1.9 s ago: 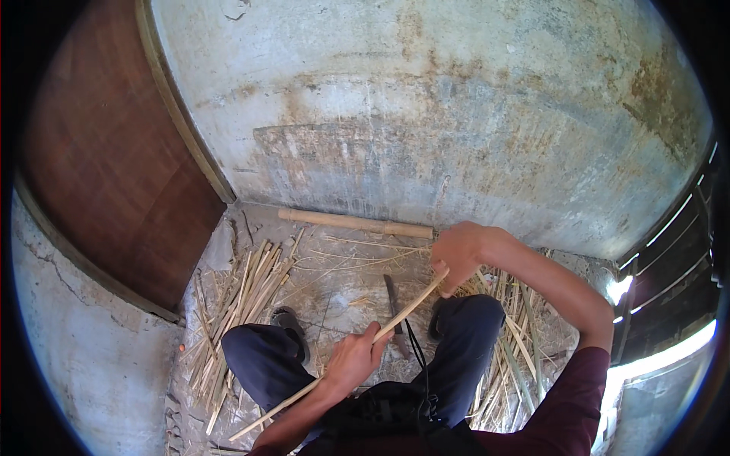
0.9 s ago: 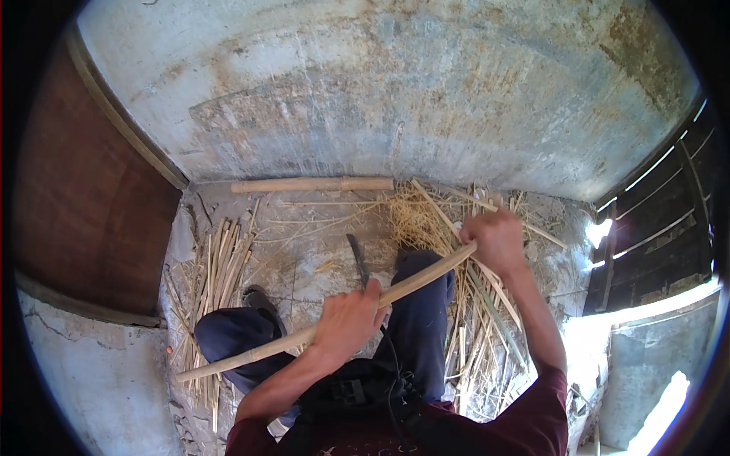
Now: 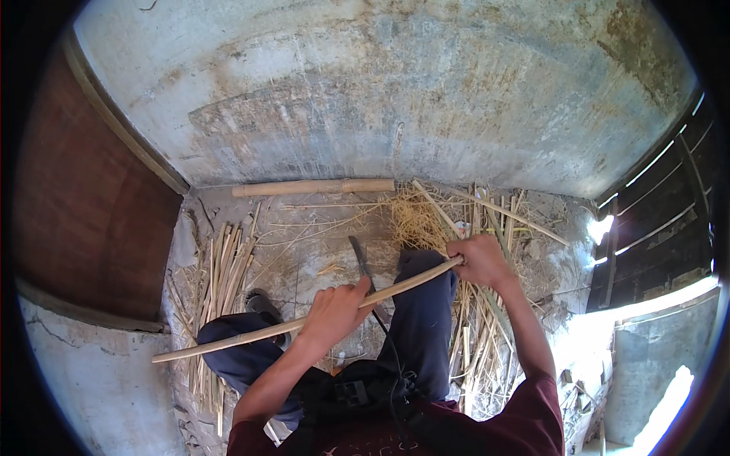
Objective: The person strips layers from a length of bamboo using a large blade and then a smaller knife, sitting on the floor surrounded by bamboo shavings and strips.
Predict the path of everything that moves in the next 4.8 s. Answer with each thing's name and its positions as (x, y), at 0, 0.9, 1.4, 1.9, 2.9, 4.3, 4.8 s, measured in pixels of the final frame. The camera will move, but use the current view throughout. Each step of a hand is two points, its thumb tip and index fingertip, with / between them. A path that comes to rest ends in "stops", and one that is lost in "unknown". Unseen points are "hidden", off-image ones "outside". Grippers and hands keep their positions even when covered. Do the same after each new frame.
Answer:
long bamboo strip: (314, 320) (313, 330) (306, 318) (283, 319) (303, 297) (276, 291) (279, 303)
left hand: (378, 303)/(364, 291) (342, 337)/(331, 331) (329, 324)/(319, 322) (318, 327)/(301, 321) (350, 292)/(338, 288) (326, 283)/(313, 278) (327, 282)/(318, 277)
right hand: (461, 262)/(458, 257) (516, 260)/(427, 274) (511, 222)/(432, 246) (446, 307)/(421, 294) (451, 261)/(448, 257) (429, 249)/(435, 245) (432, 236)/(441, 230)

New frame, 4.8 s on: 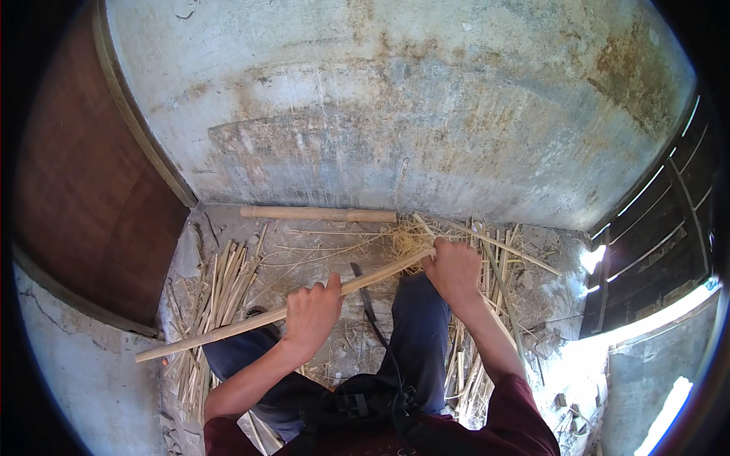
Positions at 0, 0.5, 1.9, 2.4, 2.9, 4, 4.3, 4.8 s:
long bamboo strip: (291, 310) (299, 311) (138, 253) (212, 245) (262, 265) (284, 265) (276, 267) (273, 276)
short bamboo piece: hidden (422, 218) (481, 316) (452, 355) hidden hidden hidden hidden
left hand: (336, 294)/(329, 289) (340, 280)/(326, 280) (127, 212)/(145, 238) (190, 215)/(208, 218) (253, 243)/(267, 245) (276, 251)/(286, 248) (274, 255)/(278, 244) (269, 255)/(265, 248)
right hand: (432, 257)/(440, 252) (423, 229)/(429, 217) (479, 329)/(478, 328) (447, 366)/(448, 366) (434, 355)/(432, 351) (436, 371)/(454, 363) (442, 356)/(445, 359) (472, 213)/(474, 203)

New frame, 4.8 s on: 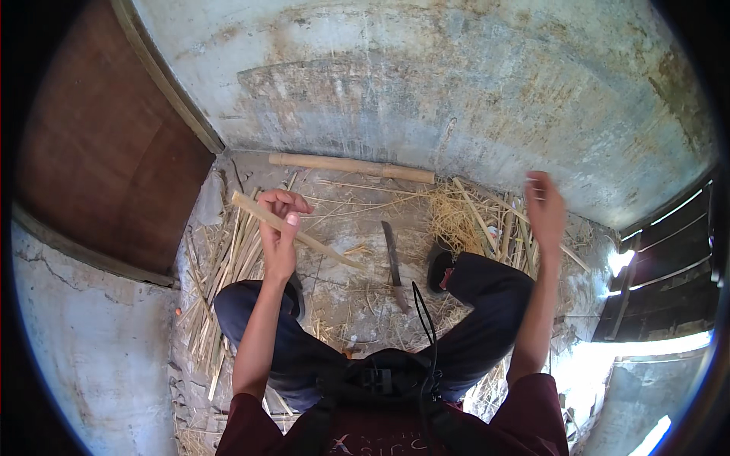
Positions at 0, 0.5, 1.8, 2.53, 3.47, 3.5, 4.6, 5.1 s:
long bamboo strip: (299, 235) (261, 235) (271, 206) (259, 227) (275, 227) (275, 229) (290, 220) (292, 214)
machete with wooden handle: (394, 264) (394, 264) (399, 217) (320, 210) (334, 226) (334, 217) stops
left hand: (297, 210)/(293, 201) (246, 214)/(256, 226) (255, 179)/(251, 176) (231, 202)/(230, 202) (256, 204)/(253, 204) (255, 205)/(252, 206) (265, 198)/(262, 195) (270, 189)/(265, 187)
right hand: (525, 190)/(528, 180) (400, 303)/(411, 290) (403, 249)/(404, 255) (352, 243)/(363, 250) (362, 254)/(372, 260) (363, 253)/(373, 259) (371, 248)/(379, 254) (370, 249)/(380, 251)

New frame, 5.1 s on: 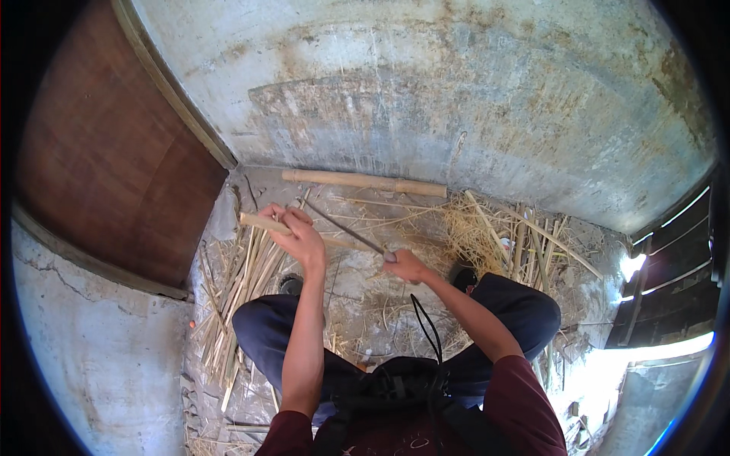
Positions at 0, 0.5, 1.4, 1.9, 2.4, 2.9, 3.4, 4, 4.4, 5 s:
long bamboo strip: (308, 235) (303, 238) (310, 233) (303, 223) (309, 215) (309, 216) (299, 207) (293, 214) (305, 209) (312, 218)
machete with wooden handle: (354, 234) (356, 236) (363, 186) (376, 210) (367, 227) (368, 232) (368, 236) (366, 230) (376, 220) (369, 241)
left hand: (286, 211)/(281, 209) (281, 213)/(277, 211) (288, 209)/(286, 207) (274, 188)/(274, 186) (270, 197)/(302, 194) (271, 194)/(294, 205) (262, 181)/(286, 193) (251, 192)/(275, 198) (256, 193)/(290, 196) (262, 209)/(298, 219)
right hand: (384, 266)/(394, 268) (383, 268)/(393, 272) (379, 243)/(388, 252) (387, 249)/(394, 257) (383, 265)/(388, 269) (382, 271)/(390, 276) (381, 274)/(386, 281) (377, 268)/(383, 274) (386, 257)/(391, 262) (389, 263)/(397, 270)

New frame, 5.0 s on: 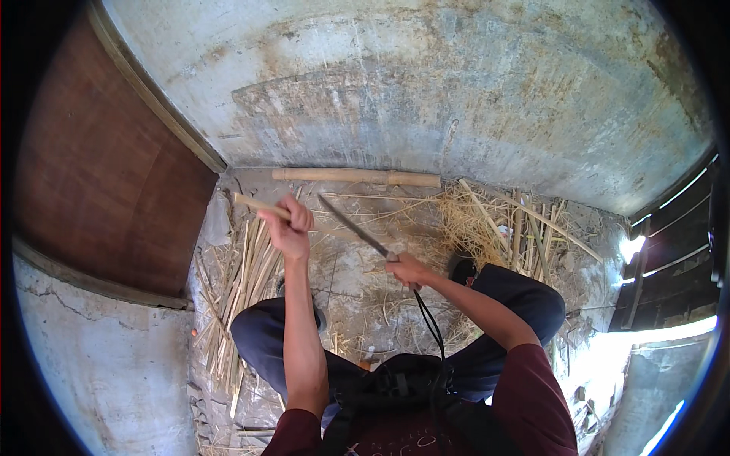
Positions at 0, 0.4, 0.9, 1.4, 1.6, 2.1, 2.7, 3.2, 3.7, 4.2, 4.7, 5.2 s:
long bamboo strip: (303, 220) (315, 239) (344, 278) (345, 282) (349, 282) (347, 282) (345, 280) (340, 280) (333, 278) (321, 278) (275, 279) (274, 273)
machete with wooden handle: (365, 237) (375, 176) (376, 204) (367, 224) (378, 247) (377, 247) (391, 259) (393, 256) (391, 259) (372, 256) (382, 166) (462, 132)
left hand: (250, 215)/(289, 222) (266, 245)/(303, 249) (321, 299)/(341, 296) (336, 306)/(345, 302) (341, 305)/(347, 304) (335, 305)/(346, 304) (337, 304)/(344, 302) (323, 299)/(337, 299) (305, 301)/(328, 298) (275, 301)/(312, 298) (155, 356)/(207, 351) (136, 371)/(174, 380)
right hand: (387, 259)/(395, 266) (394, 238)/(402, 245) (405, 259)/(411, 264) (407, 269)/(416, 268) (412, 279)/(420, 277) (412, 277)/(422, 274) (409, 278)/(418, 275) (413, 276)/(417, 272) (412, 280)/(416, 275) (409, 284)/(413, 280) (386, 240)/(395, 247) (424, 178)/(428, 189)

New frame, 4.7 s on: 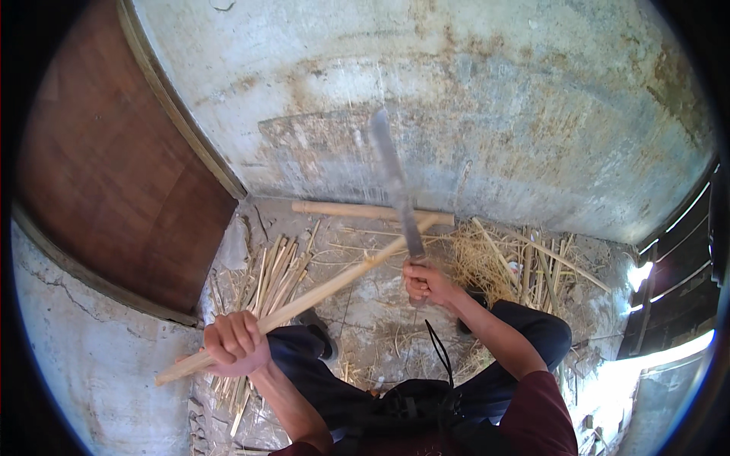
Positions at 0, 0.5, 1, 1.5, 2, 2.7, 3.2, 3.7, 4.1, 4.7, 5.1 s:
long bamboo strip: (303, 302) (302, 297) (364, 279) (439, 209) (394, 235) (353, 269) (361, 245) (355, 247) (346, 248) (345, 258) (349, 254)
machete with wooden handle: (401, 205) (475, 174) (511, 172) (555, 157) (419, 158) (411, 171) (420, 242) (401, 245) (388, 218) (377, 221) (382, 245)
left hand: (179, 362)/(231, 363) (154, 375)/(192, 388) (173, 370)/(212, 393) (249, 303)/(248, 299) (392, 264)/(371, 219) (347, 238)/(348, 223) (331, 206)/(341, 210) (310, 212)/(330, 228) (306, 218)/(324, 231) (303, 238)/(320, 249) (304, 234)/(324, 248)
right hand: (404, 274)/(412, 280) (440, 216)/(443, 227) (469, 179)/(477, 191) (501, 165)/(513, 174) (394, 237)/(411, 228) (410, 234)/(426, 241) (433, 278)/(435, 287) (418, 284)/(423, 294) (408, 277)/(416, 289) (400, 273)/(411, 277) (403, 285)/(417, 286)

